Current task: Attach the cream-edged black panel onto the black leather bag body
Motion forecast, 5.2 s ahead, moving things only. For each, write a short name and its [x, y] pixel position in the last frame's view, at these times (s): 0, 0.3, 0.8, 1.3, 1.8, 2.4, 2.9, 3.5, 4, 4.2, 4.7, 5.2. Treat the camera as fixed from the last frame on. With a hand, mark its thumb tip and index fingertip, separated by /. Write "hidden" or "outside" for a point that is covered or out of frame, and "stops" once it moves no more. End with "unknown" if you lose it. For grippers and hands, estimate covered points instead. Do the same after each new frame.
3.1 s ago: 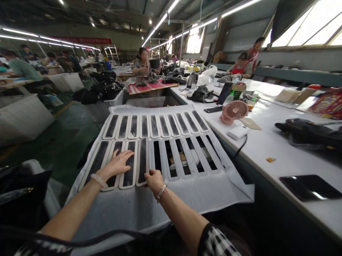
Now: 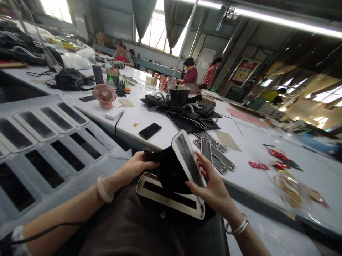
cream-edged black panel with black lining: [187, 161] [188, 165] [181, 171] [176, 176] [167, 183] [161, 189] [161, 189] [168, 191] [170, 190] stops
black leather bag body: [168, 204] [168, 206] [169, 209] [168, 207] [166, 209] [165, 212] [165, 212] [168, 214] [168, 216] [168, 217] [166, 220] [164, 223]
left hand: [161, 165]/[160, 161] [163, 170]/[158, 167] [150, 179]/[152, 173] [149, 185]/[153, 186] [142, 173]/[145, 167] [140, 173]/[150, 179] [142, 172]/[152, 178] [141, 172]/[150, 177] [142, 173]/[149, 175] stops
right hand: [190, 180]/[196, 152] [191, 183]/[195, 157] [192, 188]/[189, 163] [190, 192]/[184, 167] [185, 198]/[175, 172] [180, 205]/[167, 182] [176, 204]/[167, 183] [156, 189]/[151, 174] [157, 194]/[149, 180] [156, 191]/[148, 182] [148, 190]/[144, 185] [145, 190]/[144, 183]

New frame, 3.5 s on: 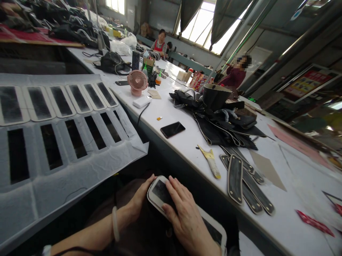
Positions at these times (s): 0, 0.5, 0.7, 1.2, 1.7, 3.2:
right hand: [169, 204]/[167, 182] [168, 208]/[163, 188] [168, 205]/[161, 189] [159, 199]/[157, 192] [156, 199]/[157, 190] [155, 198]/[157, 189]

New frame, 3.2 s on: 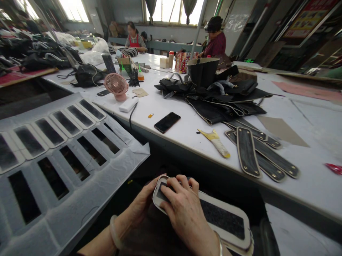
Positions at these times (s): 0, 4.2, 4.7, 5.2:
cream-edged black panel with black lining: [202, 212] [195, 206] [195, 202] [196, 206]
black leather bag body: [187, 235] [201, 224] [200, 223] [201, 229]
left hand: [159, 181]/[166, 177] [220, 254]/outside outside/[263, 252] outside
right hand: [161, 201]/[159, 191] [231, 199]/[218, 201] [232, 208]/[226, 209] [245, 218]/[227, 209]

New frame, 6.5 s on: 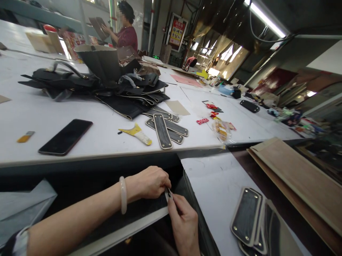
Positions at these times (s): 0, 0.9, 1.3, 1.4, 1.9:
cream-edged black panel with black lining: [123, 224] [121, 220] [123, 219] [122, 219] [127, 216]
right hand: [169, 197]/[164, 196] [167, 201]/[165, 197] [169, 197]/[165, 205] [169, 198]/[165, 208] [172, 193]/[167, 195]

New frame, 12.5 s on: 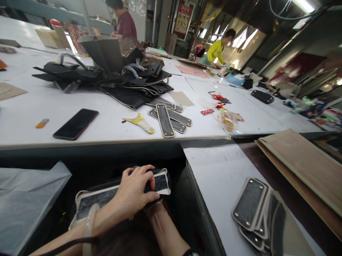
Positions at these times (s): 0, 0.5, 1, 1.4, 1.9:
black leather bag body: [126, 213] [129, 215] [130, 218] [134, 213] [132, 210]
left hand: [154, 196]/[152, 191] [154, 193]/[151, 190] [153, 195]/[152, 191] [139, 199]/[139, 201] [133, 198]/[134, 205]

